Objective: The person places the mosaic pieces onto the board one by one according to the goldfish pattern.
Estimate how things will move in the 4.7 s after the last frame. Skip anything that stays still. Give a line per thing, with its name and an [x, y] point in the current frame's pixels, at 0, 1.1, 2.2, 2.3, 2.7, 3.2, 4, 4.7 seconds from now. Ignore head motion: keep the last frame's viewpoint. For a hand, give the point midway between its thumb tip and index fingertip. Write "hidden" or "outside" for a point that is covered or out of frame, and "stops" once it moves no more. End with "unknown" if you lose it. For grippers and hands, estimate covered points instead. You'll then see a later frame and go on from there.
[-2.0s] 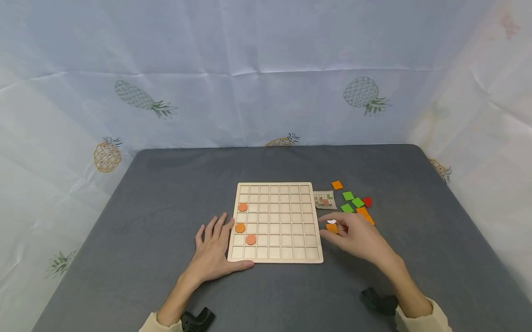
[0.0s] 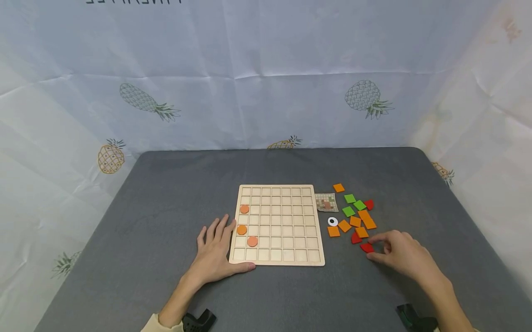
red quarter-circle mosaic piece: [367, 247] [351, 244] [310, 236] [307, 236] [294, 236] [272, 238] [265, 240] [265, 240]
right hand: [371, 257] [353, 253] [312, 243] [308, 243] [293, 244] [273, 247] [264, 247] [264, 246]

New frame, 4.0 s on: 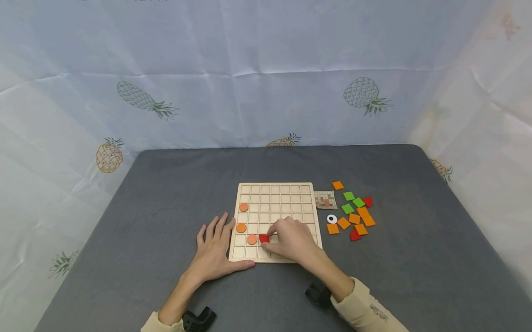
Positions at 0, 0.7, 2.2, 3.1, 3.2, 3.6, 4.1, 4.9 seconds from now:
right hand: [264, 244] [263, 243] [275, 232] [314, 220] [319, 219] [330, 220] stops

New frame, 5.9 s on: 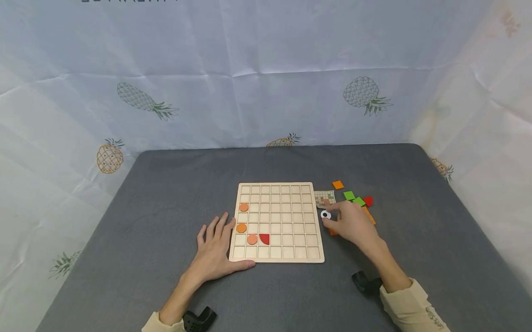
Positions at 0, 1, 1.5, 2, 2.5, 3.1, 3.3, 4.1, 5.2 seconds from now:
round white eye mosaic piece: [326, 215] [303, 217] [288, 218] [275, 219] [265, 224] stops
right hand: [326, 217] [303, 219] [288, 221] [274, 223] [264, 228] [262, 230] [262, 231] [263, 230] [304, 226]

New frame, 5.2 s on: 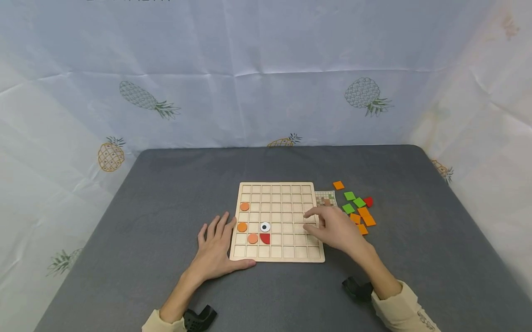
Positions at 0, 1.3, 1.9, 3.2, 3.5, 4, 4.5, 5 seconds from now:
orange square mosaic piece: hidden [335, 229] [334, 229] [312, 212] [302, 211] [285, 211] [269, 213] [264, 215]
right hand: [305, 226] [334, 234] [334, 234] [313, 217] [303, 216] [284, 215] [267, 217] [261, 219]

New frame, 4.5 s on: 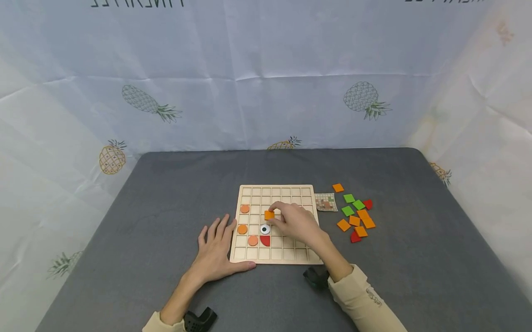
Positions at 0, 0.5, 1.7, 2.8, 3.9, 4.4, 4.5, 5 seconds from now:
right hand: [267, 219] [261, 221] [266, 220] [280, 218] [346, 232] [356, 242] stops

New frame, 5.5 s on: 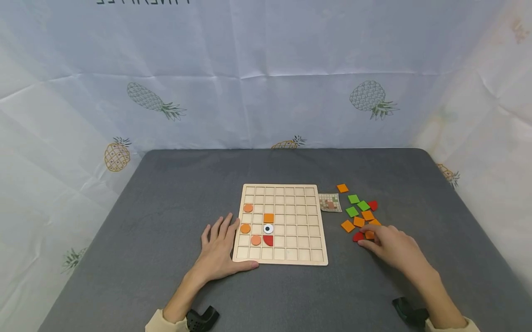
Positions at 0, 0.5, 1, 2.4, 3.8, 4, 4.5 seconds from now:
red quarter-circle mosaic piece: [358, 237] [356, 236] [350, 228] [301, 204] [269, 208] stops
right hand: [361, 244] [358, 244] [355, 235] [303, 210] [270, 209] stops

